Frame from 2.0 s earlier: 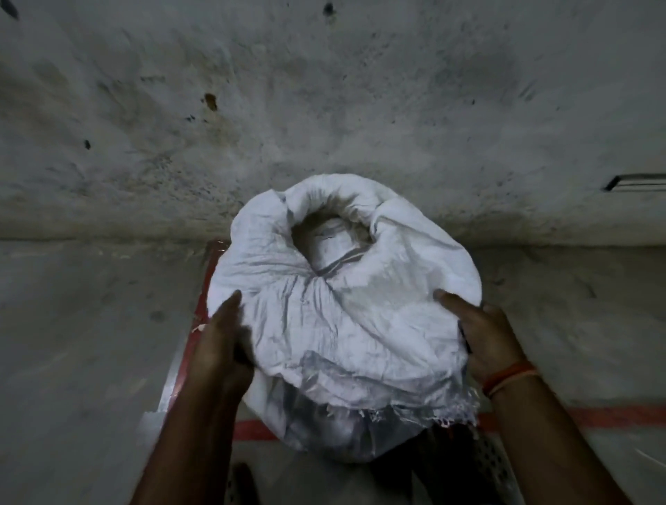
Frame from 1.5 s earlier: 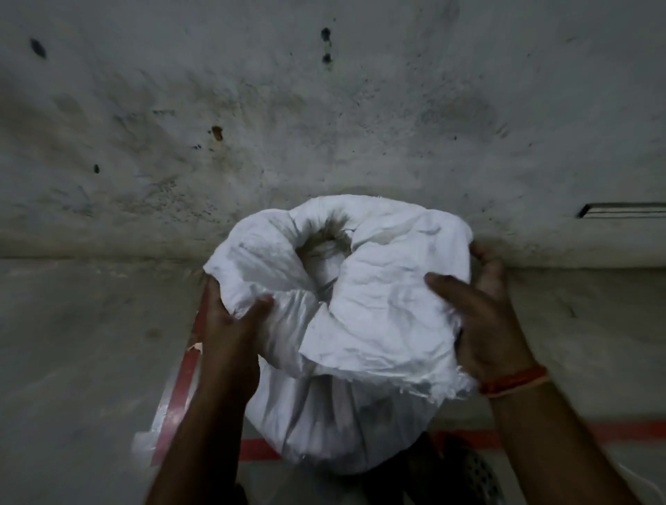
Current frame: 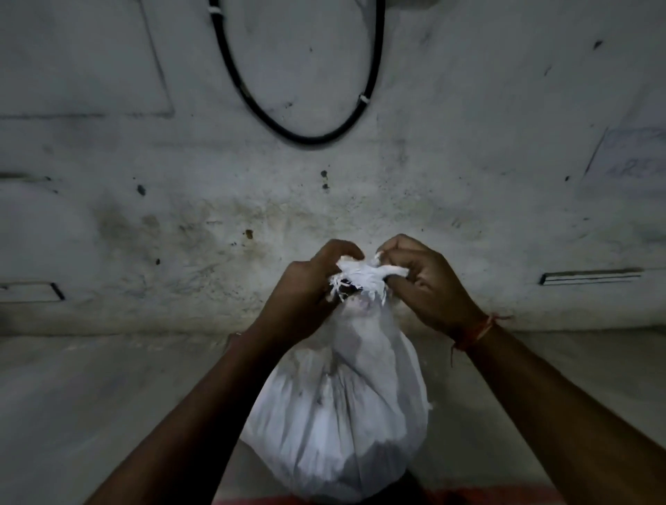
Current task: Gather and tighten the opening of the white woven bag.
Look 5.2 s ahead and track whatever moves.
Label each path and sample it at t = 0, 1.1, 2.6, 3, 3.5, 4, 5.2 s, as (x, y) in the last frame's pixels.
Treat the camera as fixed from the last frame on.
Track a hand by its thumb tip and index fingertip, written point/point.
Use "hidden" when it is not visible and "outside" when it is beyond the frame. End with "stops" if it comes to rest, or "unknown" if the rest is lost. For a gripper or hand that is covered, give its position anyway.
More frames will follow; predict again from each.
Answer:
white woven bag: (341, 396) (337, 388) (343, 368) (344, 366) (345, 357) (352, 355) (350, 369)
left hand: (360, 278)/(359, 253) (285, 301)/(277, 293) (357, 262)/(361, 248) (326, 294)/(329, 280) (335, 276)/(344, 240) (379, 259)/(361, 271) (373, 256)/(368, 244)
right hand: (377, 272)/(377, 277) (357, 295)/(364, 307) (338, 298)/(356, 255) (387, 283)/(385, 269) (405, 277)/(398, 271) (369, 292)/(389, 231) (363, 276)/(370, 245)

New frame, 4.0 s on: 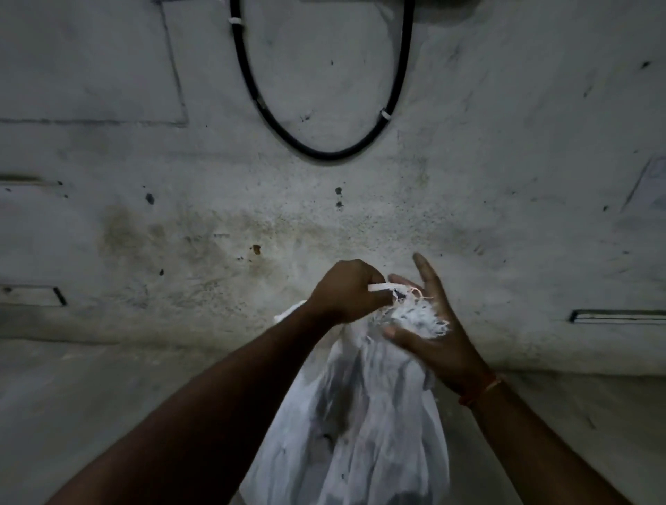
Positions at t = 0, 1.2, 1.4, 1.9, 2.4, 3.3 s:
white woven bag: (359, 411) (356, 430) (350, 435) (348, 428) (346, 430) (348, 404)
left hand: (397, 294)/(374, 307) (389, 290)/(384, 275) (377, 325)/(386, 294) (349, 303)/(345, 320) (327, 332)/(352, 307) (342, 278)/(346, 293)
right hand: (383, 334)/(410, 262) (377, 315)/(386, 277) (388, 318)/(387, 307) (396, 326)/(406, 301) (380, 332)/(377, 318) (357, 304)/(357, 290)

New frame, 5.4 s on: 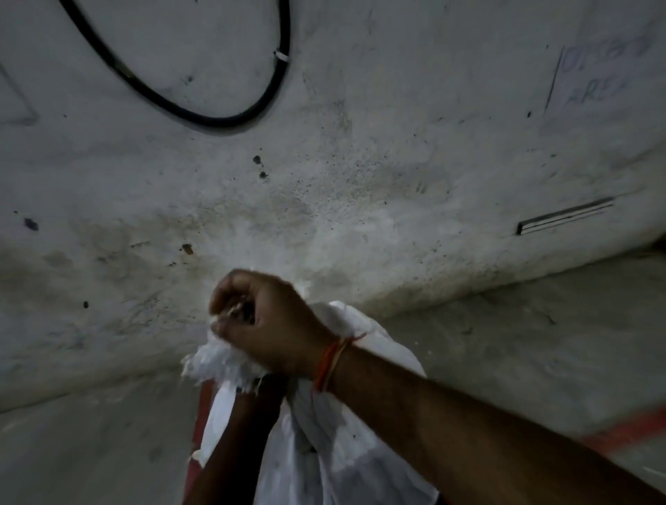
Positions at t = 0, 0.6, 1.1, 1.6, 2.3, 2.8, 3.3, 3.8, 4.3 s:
white woven bag: hidden hidden (324, 399) (316, 394) (310, 384) (323, 409) (321, 412) (320, 410) (318, 406)

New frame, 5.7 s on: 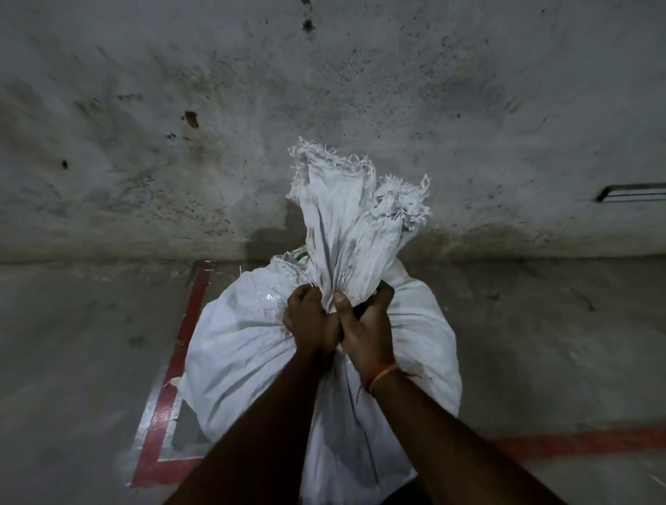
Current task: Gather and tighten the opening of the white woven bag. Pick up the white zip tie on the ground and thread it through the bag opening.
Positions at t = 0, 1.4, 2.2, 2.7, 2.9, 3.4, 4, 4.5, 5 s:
white woven bag: (328, 349) (323, 361) (322, 361) (325, 355) (325, 352) (306, 335) stops
white zip tie: hidden outside outside outside outside outside outside outside (606, 481)
left hand: (338, 293)/(327, 292) (360, 321)/(327, 306) (367, 303)/(331, 259) (342, 277)/(349, 276) (353, 281)/(341, 262) (484, 395)/(452, 321) outside outside (620, 503)/(606, 482)
right hand: (337, 295)/(362, 282) (344, 321)/(344, 311) (347, 323)/(343, 315) (337, 320)/(348, 302) (375, 314)/(384, 296) (522, 396)/(526, 371) outside outside outside/(610, 497)

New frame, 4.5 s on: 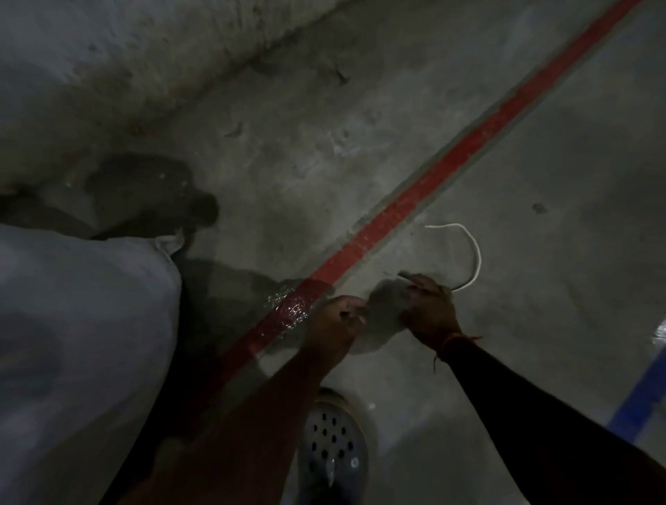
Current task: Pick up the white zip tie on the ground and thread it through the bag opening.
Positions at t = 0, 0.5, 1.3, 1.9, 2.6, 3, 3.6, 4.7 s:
white woven bag: (78, 349) (78, 349) (78, 349) (78, 349) (78, 349) (78, 349) (45, 333) (0, 360)
white zip tie: (478, 260) (398, 256) outside outside outside outside outside outside
left hand: (361, 324)/(364, 311) (332, 325)/(328, 302) unknown
right hand: (402, 314)/(399, 292) (351, 332)/(336, 315) unknown

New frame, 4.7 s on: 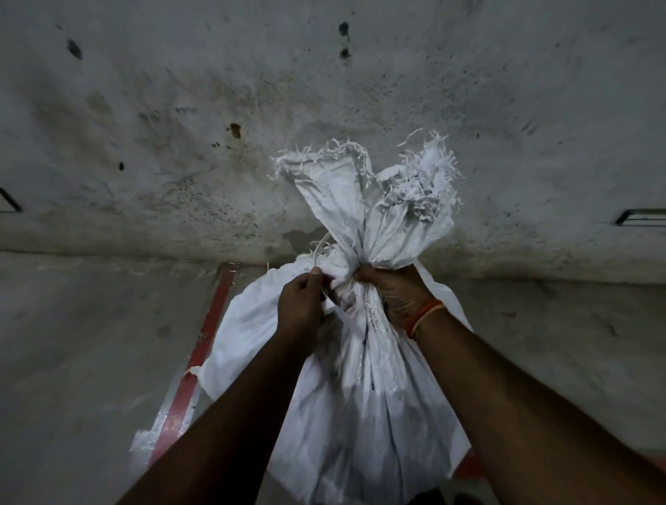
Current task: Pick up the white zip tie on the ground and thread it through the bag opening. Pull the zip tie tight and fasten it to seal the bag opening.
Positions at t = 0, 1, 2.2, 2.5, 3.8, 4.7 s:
white woven bag: (343, 349) (354, 345) (353, 353) (349, 346) (341, 364) (341, 364)
white zip tie: (317, 266) (348, 300) (374, 301) (372, 310) (330, 381) (333, 339)
left hand: (318, 266)/(335, 282) (348, 270)/(346, 280) (372, 284)/(366, 282) (369, 273)/(359, 274) (317, 342)/(325, 329) (325, 342)/(328, 323)
right hand: (348, 276)/(355, 250) (352, 261)/(353, 244) (424, 319)/(419, 316) (388, 337)/(384, 317) (338, 394)/(352, 405) (348, 345)/(355, 366)

